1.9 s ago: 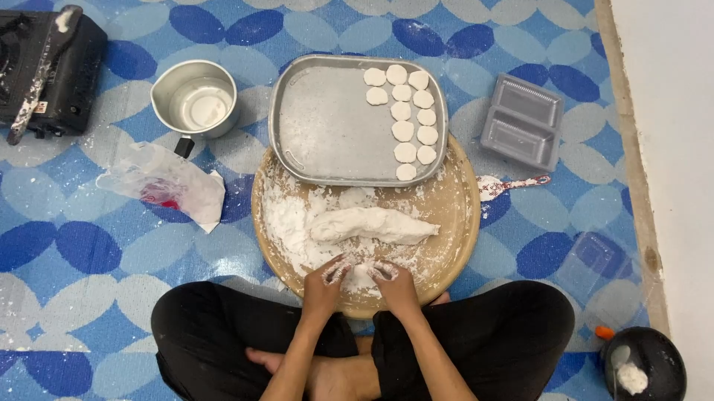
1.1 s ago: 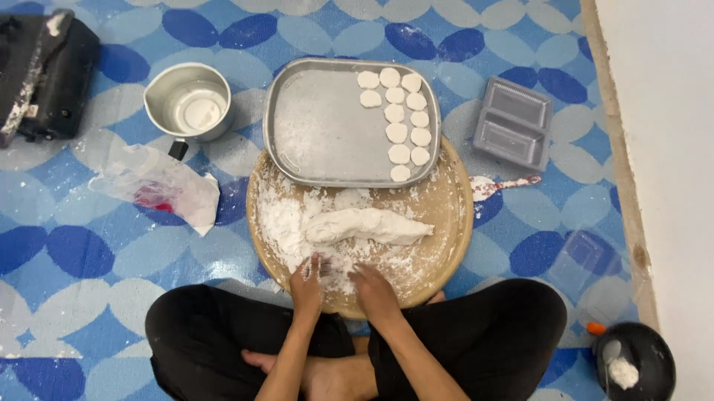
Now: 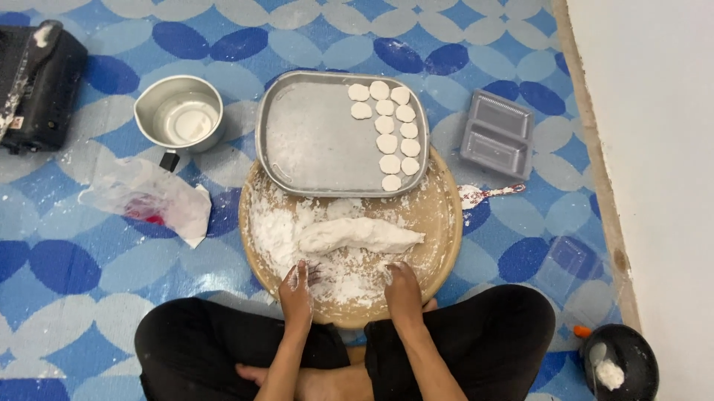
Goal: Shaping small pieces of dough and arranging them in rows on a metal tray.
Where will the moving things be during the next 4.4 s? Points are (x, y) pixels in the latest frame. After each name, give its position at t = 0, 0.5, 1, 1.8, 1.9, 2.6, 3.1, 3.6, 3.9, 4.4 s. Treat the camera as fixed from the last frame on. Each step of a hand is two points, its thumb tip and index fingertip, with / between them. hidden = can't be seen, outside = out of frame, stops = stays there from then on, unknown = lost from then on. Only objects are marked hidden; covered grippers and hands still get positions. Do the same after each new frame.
small white dough disc: (389, 267) (352, 276) (353, 278) hidden hidden (371, 262) (338, 263) (391, 258) (365, 267) (358, 269)
left hand: (308, 262)/(316, 264) (343, 279)/(338, 264) (349, 288)/(342, 270) (321, 267)/(322, 260) (318, 267)/(320, 258) (319, 265)/(317, 257) (315, 263)/(313, 256) (322, 267)/(318, 259) (324, 267)/(319, 260) (355, 293)/(350, 267)
right hand: (394, 291)/(394, 273) (362, 288)/(366, 279) (369, 285)/(365, 272) (366, 287)/(360, 270) (366, 291)/(361, 271) (372, 285)/(369, 266) (345, 284)/(337, 264) (384, 293)/(397, 263) (376, 304)/(365, 272) (366, 282)/(370, 256)

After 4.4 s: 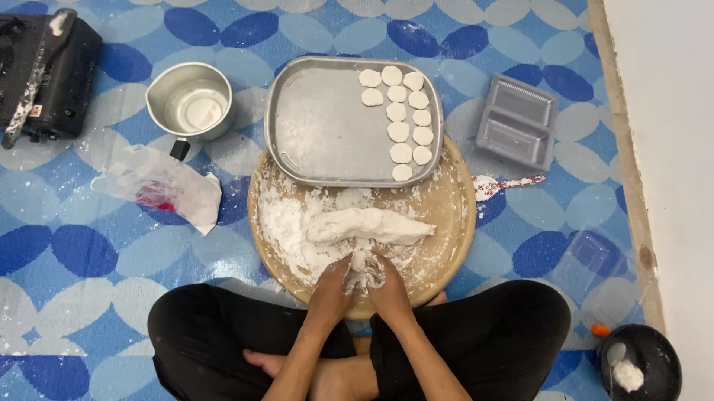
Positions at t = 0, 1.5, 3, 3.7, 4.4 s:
left hand: (356, 286)/(352, 259) (354, 283)/(348, 268) (343, 267)/(340, 264) (354, 277)/(340, 256) (354, 274)/(347, 264)
right hand: (367, 275)/(371, 249) (364, 278)/(368, 268) (358, 275)/(370, 254) (364, 271)/(368, 261) (362, 271)/(366, 263)

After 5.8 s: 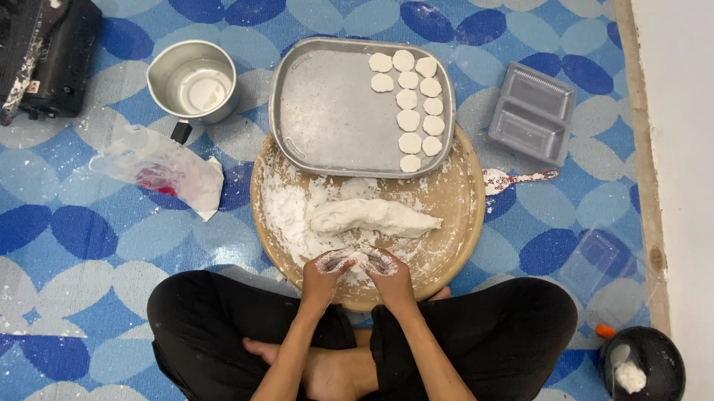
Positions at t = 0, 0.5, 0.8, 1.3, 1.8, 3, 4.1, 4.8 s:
left hand: (354, 263)/(348, 254) (350, 259)/(347, 255) (355, 268)/(349, 258) (355, 273)/(346, 255) (348, 264)/(343, 254) (350, 261)/(353, 263) (341, 252)/(348, 257) (357, 271)/(352, 263)

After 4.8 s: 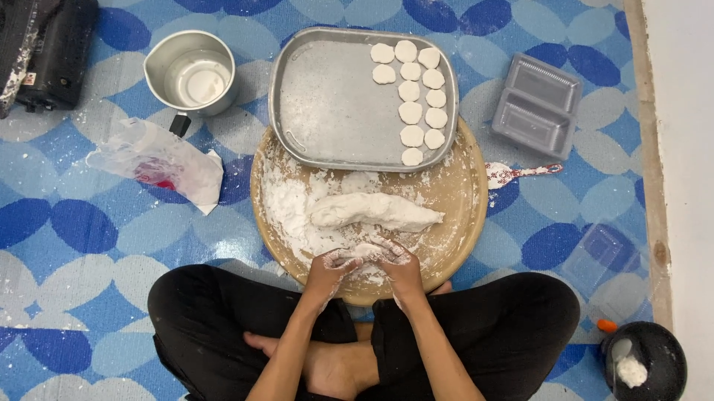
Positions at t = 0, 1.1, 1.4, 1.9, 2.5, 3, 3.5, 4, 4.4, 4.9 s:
left hand: (358, 265)/(353, 258) (358, 265)/(349, 248) (358, 263)/(351, 250) (349, 256)/(345, 250) (354, 258)/(349, 243) (350, 258)/(347, 250) (357, 265)/(349, 248) (350, 258)/(346, 244) (357, 263)/(338, 235) (347, 247)/(337, 246)

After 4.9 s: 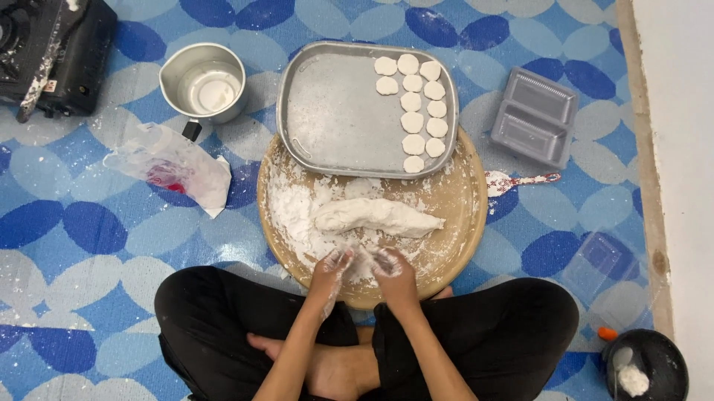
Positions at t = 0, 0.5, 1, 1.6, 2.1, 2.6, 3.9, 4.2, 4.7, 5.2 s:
small white dough disc: (361, 262) (355, 260) (356, 262) (357, 265) (355, 265) (361, 252) (384, 109) stops
left hand: (352, 252)/(341, 252) (356, 259)/(352, 253) (339, 244)/(357, 248) (333, 246)/(365, 250) (330, 250)/(359, 250) (361, 252)/(342, 250) (378, 90)/(377, 74) (385, 91)/(376, 75) (378, 105)/(378, 84) (376, 109)/(379, 74)
right hand: (371, 269)/(382, 253) (371, 271)/(379, 251) (372, 261)/(387, 243) (368, 263)/(380, 238) (370, 265)/(384, 240) (372, 270)/(381, 246) (399, 97)/(399, 91) (392, 90)/(400, 84) (396, 91)/(397, 86) (410, 159)/(413, 141)

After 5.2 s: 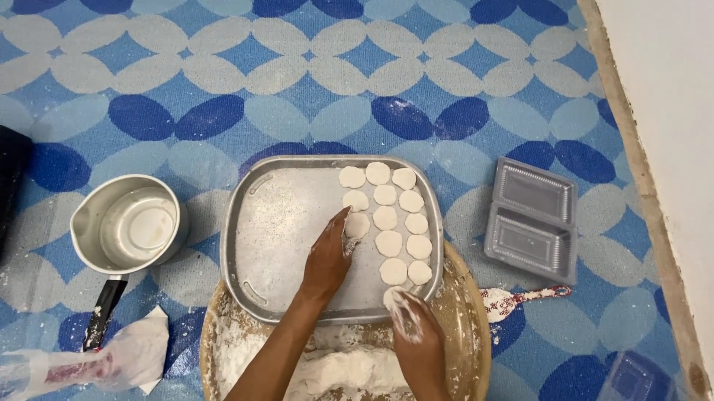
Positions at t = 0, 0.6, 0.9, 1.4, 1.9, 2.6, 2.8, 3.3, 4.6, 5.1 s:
small white dough lump: hidden hidden hidden (450, 377) (464, 373) (496, 372) (477, 359) outside outside outside
left hand: (348, 247)/(347, 210) (365, 257)/(358, 215) (422, 378)/(438, 348) (431, 390)/(432, 355) (413, 379)/(416, 353) (424, 387)/(423, 354) outside/(436, 345) (349, 398)/outside outside outside
right hand: (394, 321)/(396, 294) (433, 387)/(440, 350) (453, 400)/(443, 357) outside/(454, 368) (454, 389)/(466, 363) (482, 378)/(491, 359) (484, 383)/(483, 353) outside/(400, 395) outside outside

